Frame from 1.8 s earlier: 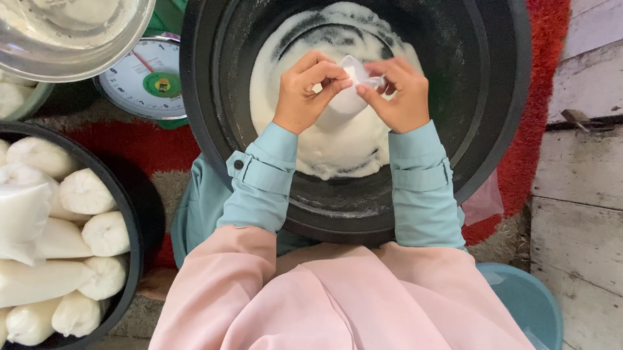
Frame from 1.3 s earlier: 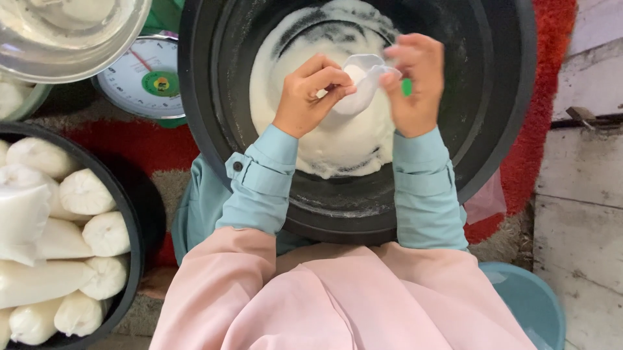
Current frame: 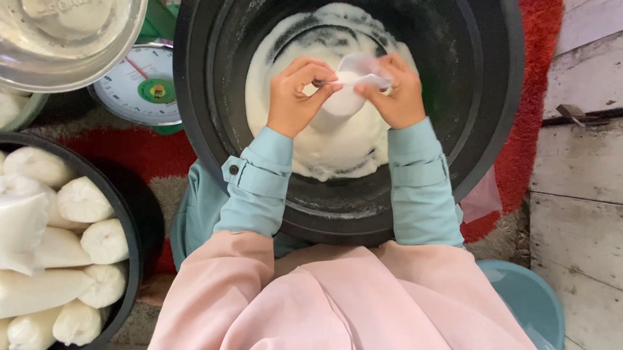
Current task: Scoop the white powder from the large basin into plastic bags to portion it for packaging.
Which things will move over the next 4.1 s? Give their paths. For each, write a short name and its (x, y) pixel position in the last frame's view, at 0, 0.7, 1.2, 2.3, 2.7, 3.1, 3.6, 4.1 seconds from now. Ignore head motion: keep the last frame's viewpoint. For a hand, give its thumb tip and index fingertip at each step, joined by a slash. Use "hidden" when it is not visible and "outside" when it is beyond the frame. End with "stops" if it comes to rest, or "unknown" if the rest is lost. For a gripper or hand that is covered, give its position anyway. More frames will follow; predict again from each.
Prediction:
clear plastic bag for white powder: (348, 94) (345, 99) (343, 96) (295, 63) (318, 60) (340, 62) (383, 57) (398, 61)
left hand: (341, 82)/(336, 82) (347, 84)/(344, 83) (358, 88)/(362, 72) (230, 55)/(270, 70) (245, 61)/(283, 82) (258, 65)/(297, 83) (283, 71)/(307, 52) (303, 60)/(332, 60)
right hand: (356, 84)/(362, 78) (356, 81)/(355, 77) (353, 82)/(346, 73) (347, 79)/(340, 111) (379, 49)/(353, 49) (419, 51)/(367, 35) (443, 34)/(431, 27) (448, 47)/(444, 31)

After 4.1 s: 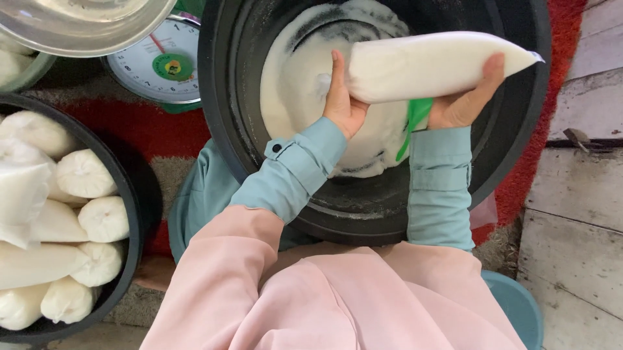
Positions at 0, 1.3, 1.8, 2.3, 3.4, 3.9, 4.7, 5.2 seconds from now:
clear plastic bag for white powder: (433, 66) (443, 67) (441, 67) (439, 67) (443, 69) (445, 70) (446, 73) (448, 76)
left hand: (333, 53)/(359, 56) (350, 57)/(363, 61) (353, 58)/(363, 63) (358, 60)/(361, 65) (361, 71)/(362, 72) (363, 74)/(360, 75) stops
right hand: (496, 60)/(486, 41) (511, 69)/(522, 45) (510, 71)/(524, 48) (511, 70)/(519, 45) (516, 69)/(514, 41) (517, 70)/(525, 46) (517, 73)/(526, 49) (519, 68)/(527, 49)

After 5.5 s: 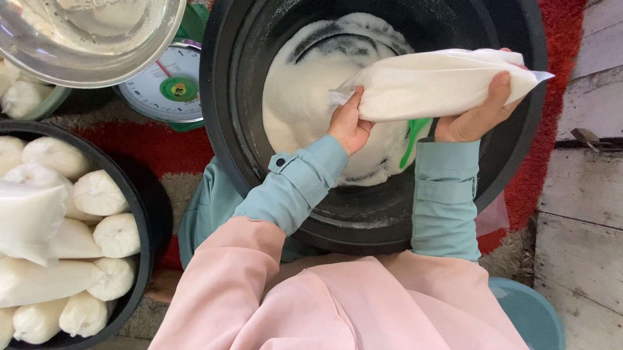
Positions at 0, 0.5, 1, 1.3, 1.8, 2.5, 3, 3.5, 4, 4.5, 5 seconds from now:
right hand: (502, 77)/(512, 57) (500, 77)/(518, 60) (501, 79)/(514, 64) (502, 77)/(512, 64) (498, 79)/(511, 66) (499, 75)/(506, 61) (499, 78)/(504, 72) (500, 76)/(504, 79) (500, 76)/(503, 74) (500, 76)/(492, 71) (503, 73)/(491, 68)

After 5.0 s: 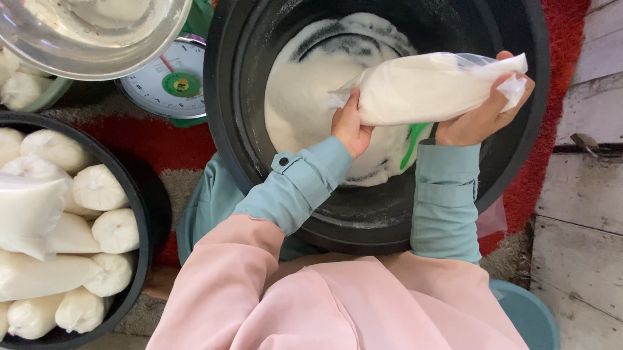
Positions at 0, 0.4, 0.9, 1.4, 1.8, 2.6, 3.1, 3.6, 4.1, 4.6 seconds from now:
left hand: (354, 90)/(360, 92) (354, 88)/(361, 89) (354, 87)/(360, 92) (355, 88)/(361, 92) (354, 87)/(360, 90) (359, 99)/(366, 103) (347, 85)/(352, 90) (350, 87)/(356, 92) (355, 96)/(360, 99) (356, 102)/(362, 106)
right hand: (510, 78)/(498, 73) (510, 81)/(500, 68) (509, 85)/(502, 76) (509, 87)/(506, 77) (507, 87)/(501, 81) (503, 92)/(513, 81) (482, 89)/(493, 83) (489, 86)/(498, 80) (504, 85)/(502, 77) (503, 84)/(506, 75)

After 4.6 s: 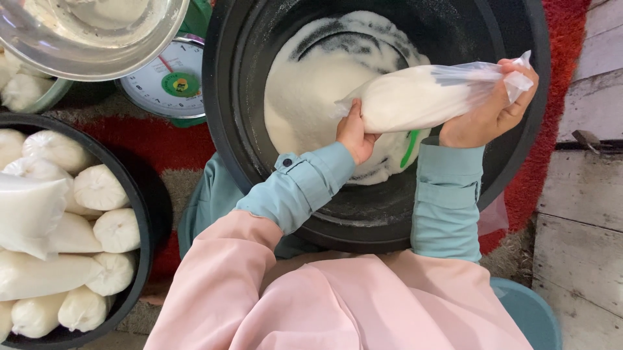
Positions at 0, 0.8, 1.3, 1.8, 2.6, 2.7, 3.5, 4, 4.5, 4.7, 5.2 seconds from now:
left hand: (355, 100)/(361, 104) (353, 92)/(360, 94) (353, 91)/(361, 95) (352, 91)/(362, 94) (347, 86)/(357, 88) (346, 87)/(355, 88) (351, 96)/(358, 98) (353, 101)/(358, 105) (349, 103)/(356, 106) (346, 103)/(351, 105) (344, 101)/(351, 102)
right hand: (502, 81)/(505, 73) (515, 84)/(504, 78) (509, 84)/(501, 79) (509, 85)/(502, 77) (501, 81)/(501, 70) (501, 82)/(501, 72) (511, 84)/(499, 70) (512, 91)/(497, 77) (501, 82)/(500, 56) (493, 85)/(495, 52) (505, 86)/(494, 46)

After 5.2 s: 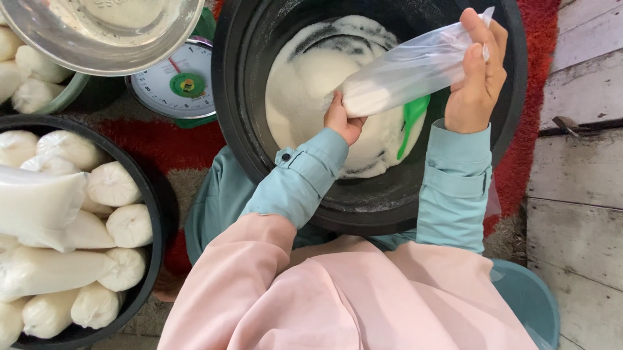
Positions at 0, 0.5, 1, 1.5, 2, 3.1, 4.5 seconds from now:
clear plastic bag for white powder: (414, 68) (406, 66) (418, 68) (429, 63) (418, 70) (368, 85) (436, 55)
left hand: (337, 91)/(344, 92) (336, 90)/(343, 90) (336, 94)/(353, 103) (336, 91)/(333, 88) (347, 84)/(349, 87) (325, 62)/(336, 68) (334, 71)/(321, 70)
right hand: (480, 51)/(468, 19) (435, 57)/(477, 25) (474, 58)/(484, 22) (496, 59)/(513, 16) (477, 47)/(490, 26) (403, 80)/(409, 33) (495, 59)/(484, 57)

